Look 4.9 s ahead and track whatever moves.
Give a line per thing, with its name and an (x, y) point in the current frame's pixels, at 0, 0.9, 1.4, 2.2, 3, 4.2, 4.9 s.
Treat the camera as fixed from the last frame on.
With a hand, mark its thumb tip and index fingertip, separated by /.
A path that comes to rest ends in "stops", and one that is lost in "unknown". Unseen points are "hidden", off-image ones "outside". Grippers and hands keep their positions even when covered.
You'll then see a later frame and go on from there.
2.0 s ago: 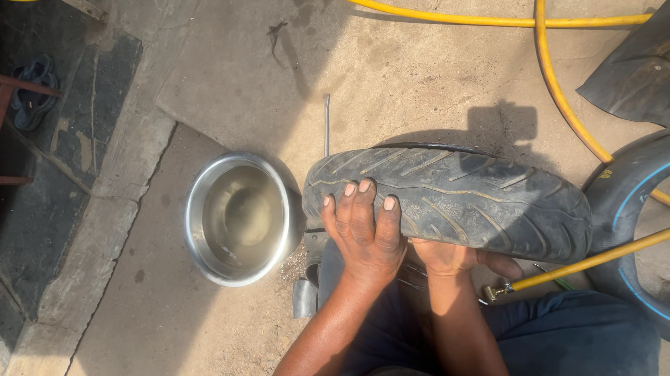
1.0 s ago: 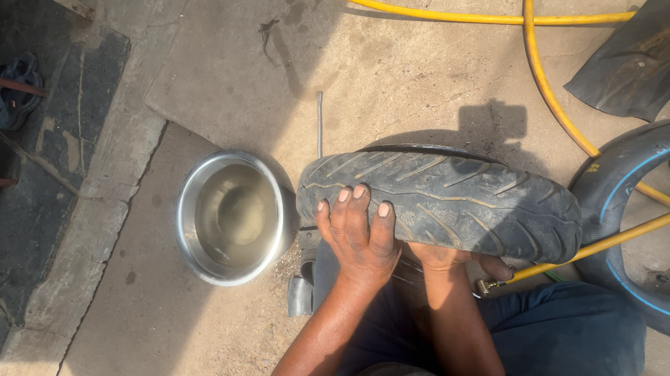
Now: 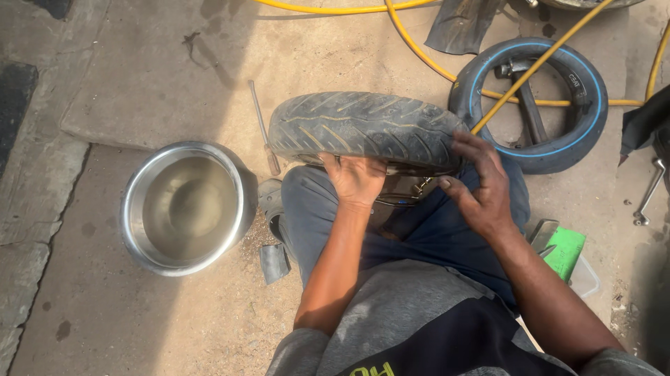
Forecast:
large metal scissors: (545, 253) (545, 253) (545, 253) (545, 253) (522, 263) (537, 248) (599, 281)
left hand: (319, 151)/(363, 123) (310, 161)/(363, 120) (291, 153)/(337, 112) (271, 142)/(299, 106) (302, 133)/(332, 110) (333, 136)/(372, 109) (305, 142)/(339, 112)
right hand: (441, 185)/(453, 148) (410, 197)/(439, 139) (497, 168)/(495, 152) (502, 308)/(517, 278) (506, 282)/(523, 266) (532, 258)/(534, 237) (592, 260)/(615, 257)

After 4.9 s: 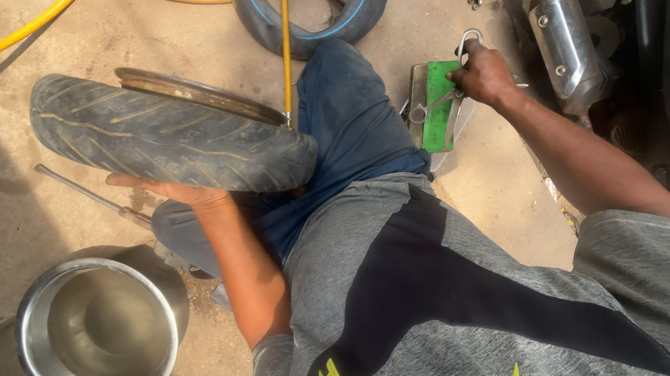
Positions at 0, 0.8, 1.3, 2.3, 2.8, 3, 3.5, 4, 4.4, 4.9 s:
large metal scissors: (456, 92) (369, 109) (366, 97) (324, 56) (320, 58) (338, 59) (350, 71) (362, 83) (369, 90) (344, 63)
left hand: (122, 188)/(128, 127) (118, 189)/(134, 126) (134, 159)/(151, 123) (162, 116)/(200, 69) (169, 115)/(210, 65) (186, 109)/(224, 68) (224, 133)/(260, 89) (243, 134)/(284, 98) (225, 132)/(264, 88) (242, 130)/(274, 88)
right hand: (450, 74)/(463, 58) (413, 144)/(411, 127) (396, 98)/(354, 108) (335, 77)/(302, 51) (334, 71)/(290, 44) (358, 43)/(303, 37) (383, 65)/(345, 58) (376, 109)/(339, 71) (369, 113)/(354, 77) (385, 69)/(347, 47)

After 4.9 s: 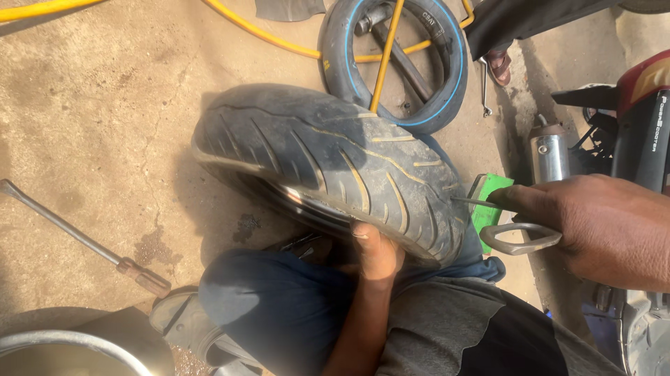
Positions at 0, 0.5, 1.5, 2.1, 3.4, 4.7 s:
large metal scissors: (513, 219) (504, 218) (502, 178) (546, 180) (536, 178) (515, 202)
left hand: (355, 234)/(378, 188) (361, 229)/(380, 175) (387, 190)/(414, 159) (380, 189)/(408, 153) (376, 195)/(387, 144) (390, 208)/(393, 158)
right hand: (565, 245)/(501, 195) (556, 239)/(491, 186) (547, 208)/(522, 173) (507, 194)/(506, 189) (508, 196)/(495, 192) (547, 176)/(496, 153)

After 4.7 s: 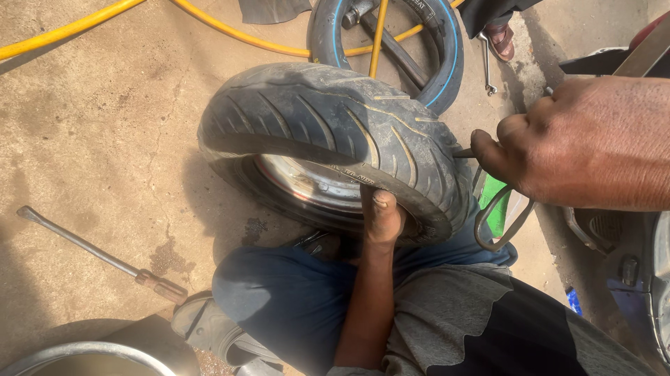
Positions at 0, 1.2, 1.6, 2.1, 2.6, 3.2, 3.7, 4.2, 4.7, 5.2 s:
large metal scissors: (508, 178) (525, 197) (509, 156) (510, 183) (536, 175) (507, 164) (515, 203) (507, 209) (510, 212) (521, 175)
left hand: (382, 196)/(384, 146) (376, 216)/(387, 164) (379, 222)/(389, 169) (385, 222)/(395, 167) (380, 222)/(391, 168) (347, 225)/(375, 171) (354, 224)/(368, 182) (361, 219)/(368, 174) (382, 230)/(387, 182) (391, 232)/(396, 181)
right hand: (537, 147)/(484, 129) (482, 196)/(470, 201) (492, 178)/(490, 177) (544, 191)/(493, 152) (494, 189)/(492, 195) (491, 190)/(486, 176) (518, 215)/(489, 167) (514, 211)/(487, 167) (530, 184)/(483, 160) (504, 193)/(515, 198)

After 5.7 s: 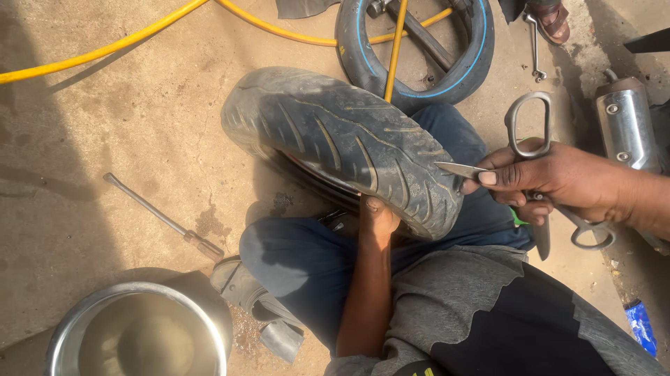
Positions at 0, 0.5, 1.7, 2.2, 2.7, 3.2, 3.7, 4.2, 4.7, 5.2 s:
large metal scissors: (523, 184) (483, 157) (538, 159) (520, 142) (520, 146) (523, 159) (534, 157) (541, 156) (543, 154) (559, 153)
left hand: (372, 205)/(386, 162) (380, 208)/(391, 161) (394, 206)/(402, 156) (413, 187)/(426, 164) (413, 177)/(432, 181) (403, 189)/(427, 147) (426, 201)/(445, 165) (423, 197)/(443, 167) (423, 192)/(438, 194) (425, 188)/(434, 200)
right hand: (485, 179)/(470, 189) (488, 169)/(482, 156) (491, 176)/(507, 185) (511, 159)/(500, 144) (522, 189)/(520, 136) (544, 181)/(513, 122) (546, 175)/(516, 113) (553, 179)/(531, 120) (554, 176)/(533, 117) (536, 131)/(543, 115)

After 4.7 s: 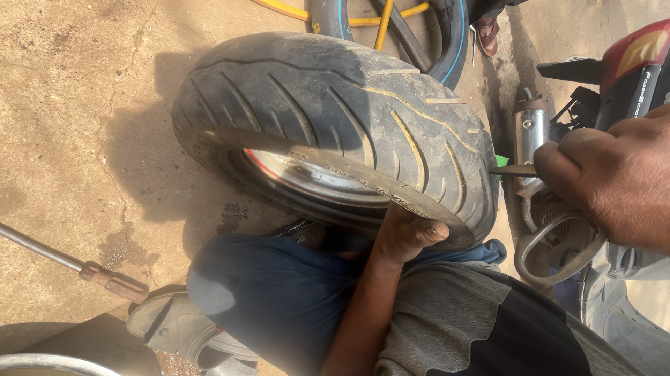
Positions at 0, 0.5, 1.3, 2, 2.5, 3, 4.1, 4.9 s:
large metal scissors: (550, 193) (553, 189) (505, 196) (519, 204) (507, 191) (515, 182) (561, 208) (563, 214)
left hand: (442, 231)/(438, 223) (447, 229)/(435, 231) (359, 212)/(379, 172) (338, 206)/(344, 150) (349, 211)/(343, 152) (352, 216)/(352, 157) (452, 245)/(465, 206) (457, 246)/(464, 192)
right hand: (559, 217)/(542, 154) (537, 166)/(537, 148) (520, 195)/(531, 171) (562, 211)/(528, 174) (552, 201)/(519, 164) (524, 204)/(513, 178) (572, 235)/(564, 188) (573, 232)/(553, 181)

